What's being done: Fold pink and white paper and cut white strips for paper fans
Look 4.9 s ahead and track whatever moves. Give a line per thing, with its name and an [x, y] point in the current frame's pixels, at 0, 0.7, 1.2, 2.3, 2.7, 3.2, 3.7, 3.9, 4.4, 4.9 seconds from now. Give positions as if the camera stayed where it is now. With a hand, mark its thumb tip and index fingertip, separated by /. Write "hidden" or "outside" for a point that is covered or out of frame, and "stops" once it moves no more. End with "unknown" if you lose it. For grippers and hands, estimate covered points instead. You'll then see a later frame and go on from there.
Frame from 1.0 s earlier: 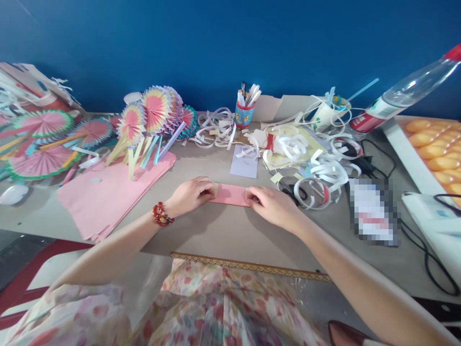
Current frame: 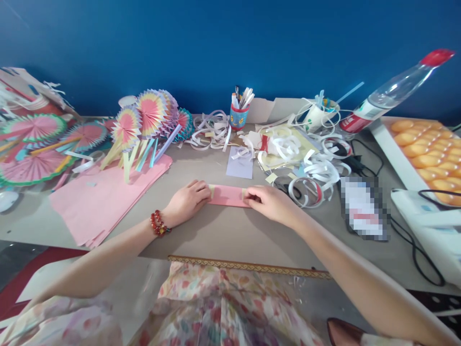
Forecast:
pink pleated paper with striped ends: [227, 196] [227, 196] [226, 196] [228, 195] [228, 195] [228, 195] [222, 193] [222, 189] [245, 193] [239, 197]
left hand: [209, 197]/[208, 202] [209, 197]/[208, 202] [210, 197]/[208, 202] [207, 213]/[215, 206] [204, 225]/[216, 204] [200, 238]/[214, 205] [220, 210]/[230, 203] [231, 202]/[235, 209] [228, 201]/[231, 199] [218, 199]/[222, 197]
right hand: [250, 200]/[249, 205] [247, 200]/[250, 203] [247, 201]/[249, 203] [257, 217]/[245, 208] [262, 217]/[246, 206] [253, 212]/[246, 209] [245, 209]/[242, 211] [237, 219]/[234, 219] [258, 207]/[243, 198] [261, 204]/[254, 205]

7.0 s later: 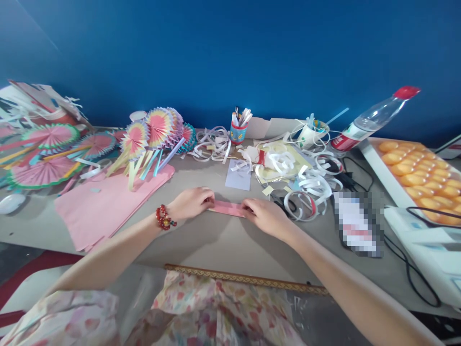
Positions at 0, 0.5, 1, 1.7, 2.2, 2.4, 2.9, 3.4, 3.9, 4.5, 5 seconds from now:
left hand: [215, 202]/[212, 205] [215, 203]/[211, 206] [215, 204]/[212, 208] [214, 205]/[212, 209] [213, 205]/[212, 208] [213, 205]/[211, 209] [214, 204]/[210, 208] [213, 205]/[213, 205] [208, 214]/[218, 211] [210, 238]/[217, 206] [224, 231]/[231, 208]
right hand: [243, 210]/[244, 212] [243, 210]/[245, 211] [243, 211]/[245, 211] [243, 211]/[244, 211] [248, 210]/[249, 213] [248, 211]/[250, 214] [248, 212]/[250, 214] [249, 213]/[247, 214] [256, 223]/[245, 217] [255, 228]/[246, 215] [247, 230]/[245, 215]

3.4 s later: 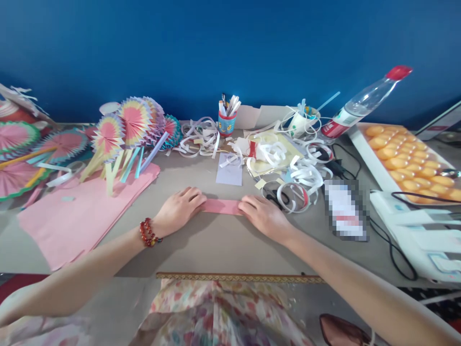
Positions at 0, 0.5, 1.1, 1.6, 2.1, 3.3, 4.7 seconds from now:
pink pleated paper with striped ends: [221, 207] [224, 206] [224, 205] [223, 207] [225, 207] [227, 199] [224, 209]
left hand: [204, 205]/[204, 204] [199, 214]/[210, 210] [203, 239]/[208, 206] [217, 232]/[223, 207] [222, 244]/[228, 210] [197, 206]/[200, 189] [223, 218]/[223, 203]
right hand: [242, 210]/[240, 211] [249, 220]/[238, 214] [248, 225]/[239, 212] [241, 227]/[238, 212] [241, 227]/[237, 211] [250, 207]/[242, 209] [250, 210]/[241, 208]

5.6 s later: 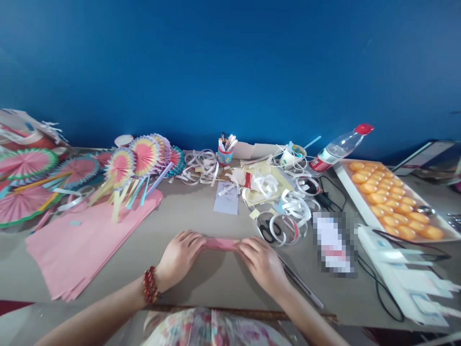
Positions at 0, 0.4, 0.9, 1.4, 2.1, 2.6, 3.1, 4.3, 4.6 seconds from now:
left hand: [202, 245]/[206, 244] [205, 236]/[205, 240] [204, 233]/[204, 238] [204, 234]/[202, 240] [203, 236]/[201, 242] [203, 235]/[201, 241] [203, 236]/[200, 241] [200, 237]/[202, 240] [201, 243]/[219, 242]
right hand: [242, 249]/[236, 249] [238, 239]/[237, 243] [236, 238]/[237, 240] [235, 239]/[237, 240] [236, 239]/[238, 242] [239, 239]/[240, 242] [240, 240]/[240, 242] [240, 240]/[239, 243] [237, 246]/[227, 241]

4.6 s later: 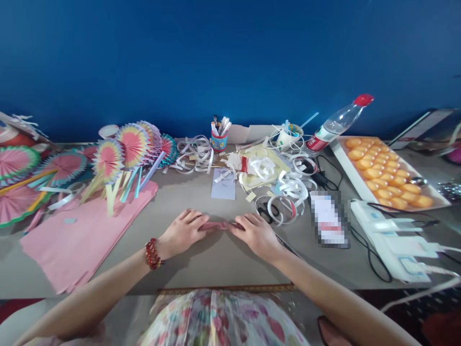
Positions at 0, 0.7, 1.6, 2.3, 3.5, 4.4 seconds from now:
bunch of curled white paper strips: [285, 204] [285, 204] [285, 204] [285, 204] [286, 194] [283, 174]
left hand: [201, 230]/[218, 228] [191, 239]/[204, 225] [197, 225]/[200, 222] [192, 217]/[191, 207] [220, 227]/[222, 227] [217, 226]/[218, 223]
right hand: [236, 229]/[227, 225] [247, 240]/[233, 229] [242, 227]/[234, 223] [240, 236]/[242, 239] [278, 210]/[274, 215] [279, 188]/[278, 191]

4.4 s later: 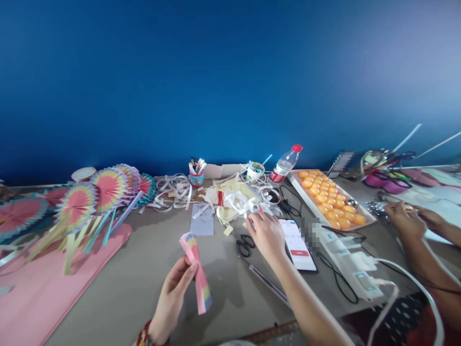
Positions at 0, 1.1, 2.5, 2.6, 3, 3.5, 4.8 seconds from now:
pink pleated paper with striped ends: [197, 271] [199, 275] [198, 290] [199, 290] [198, 279] [196, 292] [212, 258]
black-handled scissors: [244, 244] [261, 254] [217, 273] [217, 270] [210, 269] [208, 275] [238, 252]
left hand: [194, 269]/[196, 264] [195, 270]/[198, 262] [187, 261]/[188, 265] [189, 262]/[189, 266] [191, 270]/[193, 271] [189, 266]/[189, 271] [205, 274]/[206, 285]
right hand: [250, 220]/[250, 223] [266, 258]/[262, 254] [209, 283]/[213, 274] [207, 282]/[212, 271] [206, 279]/[210, 277] [206, 286]/[208, 281] [214, 261]/[223, 257]

